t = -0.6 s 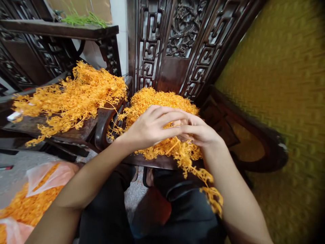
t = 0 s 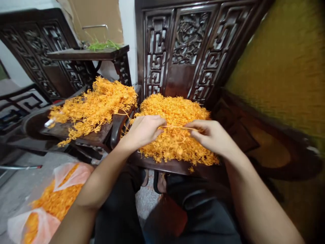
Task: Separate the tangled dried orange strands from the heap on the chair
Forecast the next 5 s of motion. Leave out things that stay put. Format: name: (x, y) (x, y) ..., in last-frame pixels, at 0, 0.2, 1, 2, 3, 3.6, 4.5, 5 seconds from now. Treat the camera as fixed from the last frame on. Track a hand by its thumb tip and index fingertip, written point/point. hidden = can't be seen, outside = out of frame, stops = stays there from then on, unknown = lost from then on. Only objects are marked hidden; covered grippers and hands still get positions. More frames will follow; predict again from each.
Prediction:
branching orange sprig: (177, 129) (177, 132) (181, 136) (173, 134) (186, 122) (167, 126) (178, 138) (179, 135)
left hand: (160, 128)/(163, 128) (149, 127)/(156, 128) (155, 118)/(150, 120) (149, 116)/(146, 119) (186, 129)/(179, 117) (160, 104)/(159, 111) (176, 143)/(168, 149) (174, 138)/(167, 143)
right hand: (185, 131)/(179, 130) (202, 130)/(188, 123) (200, 135)/(182, 140) (186, 151)/(199, 154) (183, 118)/(182, 125) (166, 140)/(165, 136) (180, 143)/(177, 142) (181, 124)/(179, 126)

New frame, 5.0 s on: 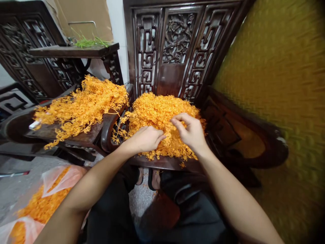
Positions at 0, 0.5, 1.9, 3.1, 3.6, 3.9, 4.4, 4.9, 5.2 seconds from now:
branching orange sprig: (170, 133) (164, 130) (161, 129) (158, 128) (162, 126) (155, 128) (155, 127) (155, 106) (163, 117)
left hand: (166, 136)/(160, 141) (156, 130)/(152, 139) (157, 132)/(151, 140) (153, 121)/(153, 130) (158, 125)/(157, 135) (151, 123)/(150, 133) (154, 118)/(150, 127) (168, 113)/(152, 114) (171, 119)/(160, 115)
right hand: (171, 122)/(169, 125) (182, 116)/(182, 115) (166, 127)/(163, 122) (176, 112)/(179, 105) (167, 107)/(174, 118) (186, 105)/(186, 112) (181, 112)/(182, 108) (171, 117)/(171, 110) (168, 117)/(169, 113)

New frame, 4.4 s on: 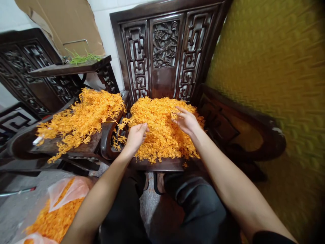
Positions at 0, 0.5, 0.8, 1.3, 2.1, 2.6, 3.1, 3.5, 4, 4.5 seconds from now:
branching orange sprig: (151, 130) (148, 111) (158, 120) (157, 119) (164, 113) (166, 118) (163, 124) (166, 121) (159, 121) (158, 120)
left hand: (149, 122)/(147, 131) (161, 116)/(147, 118) (166, 121)/(155, 118) (157, 117)/(149, 117) (167, 113)/(159, 112) (171, 119)/(168, 116) (166, 124)/(162, 120) (168, 122)/(156, 119) (162, 123)/(150, 119) (160, 123)/(151, 120)
right hand: (176, 113)/(176, 108) (166, 119)/(165, 112) (163, 119)/(163, 116) (163, 115)/(163, 115) (170, 118)/(168, 114) (167, 116)/(166, 117) (178, 109)/(180, 112) (166, 116)/(169, 118) (172, 114)/(174, 113) (158, 119)/(158, 119)

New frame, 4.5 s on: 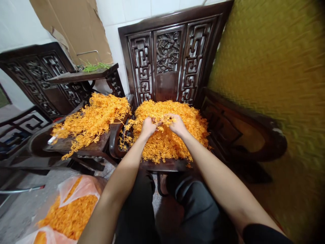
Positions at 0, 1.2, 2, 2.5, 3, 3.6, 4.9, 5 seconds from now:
branching orange sprig: (162, 121) (156, 126) (163, 125) (163, 126) (156, 126) (158, 128) (165, 134) (162, 140)
left hand: (164, 125)/(155, 121) (158, 123)/(150, 126) (161, 129)/(153, 138) (162, 126)/(153, 135) (153, 121)/(145, 132) (158, 123)/(151, 130) (167, 137)/(159, 143) (160, 130)/(151, 139)
right hand: (162, 121)/(162, 120) (200, 134)/(204, 119) (165, 111)/(166, 119) (166, 110)/(166, 118) (191, 111)/(186, 118) (180, 121)/(183, 117) (167, 131)/(167, 132) (186, 117)/(187, 118)

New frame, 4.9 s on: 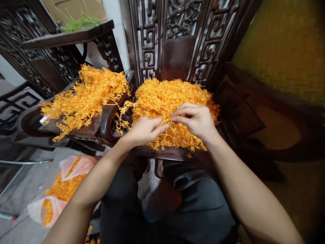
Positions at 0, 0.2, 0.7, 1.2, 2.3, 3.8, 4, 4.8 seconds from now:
branching orange sprig: (166, 122) (161, 129) (168, 124) (162, 125) (168, 128) (166, 117) (165, 117) (163, 113)
left hand: (167, 126)/(157, 132) (160, 117)/(148, 127) (163, 126)/(154, 132) (157, 126)/(151, 133) (162, 118)/(149, 128) unknown
right hand: (168, 118)/(168, 119) (196, 101)/(196, 102) (176, 104)/(173, 102) (171, 112)/(171, 103) (179, 97)/(178, 102) (167, 106)/(167, 111) (197, 99)/(197, 103) (180, 103)/(180, 99)

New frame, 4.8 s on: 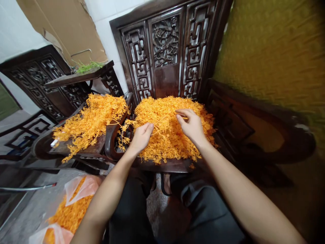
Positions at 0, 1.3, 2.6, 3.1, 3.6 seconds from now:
branching orange sprig: (159, 127) (150, 135) (167, 145) (172, 158) (167, 158)
left hand: (154, 124)/(149, 134) (146, 128)/(141, 138) (173, 151)/(165, 152) (178, 173)/(173, 162) (173, 164)/(162, 155)
right hand: (174, 117)/(174, 113) (175, 119)/(176, 115) (173, 151)/(166, 138) (177, 159)/(176, 151) (171, 190)/(160, 140)

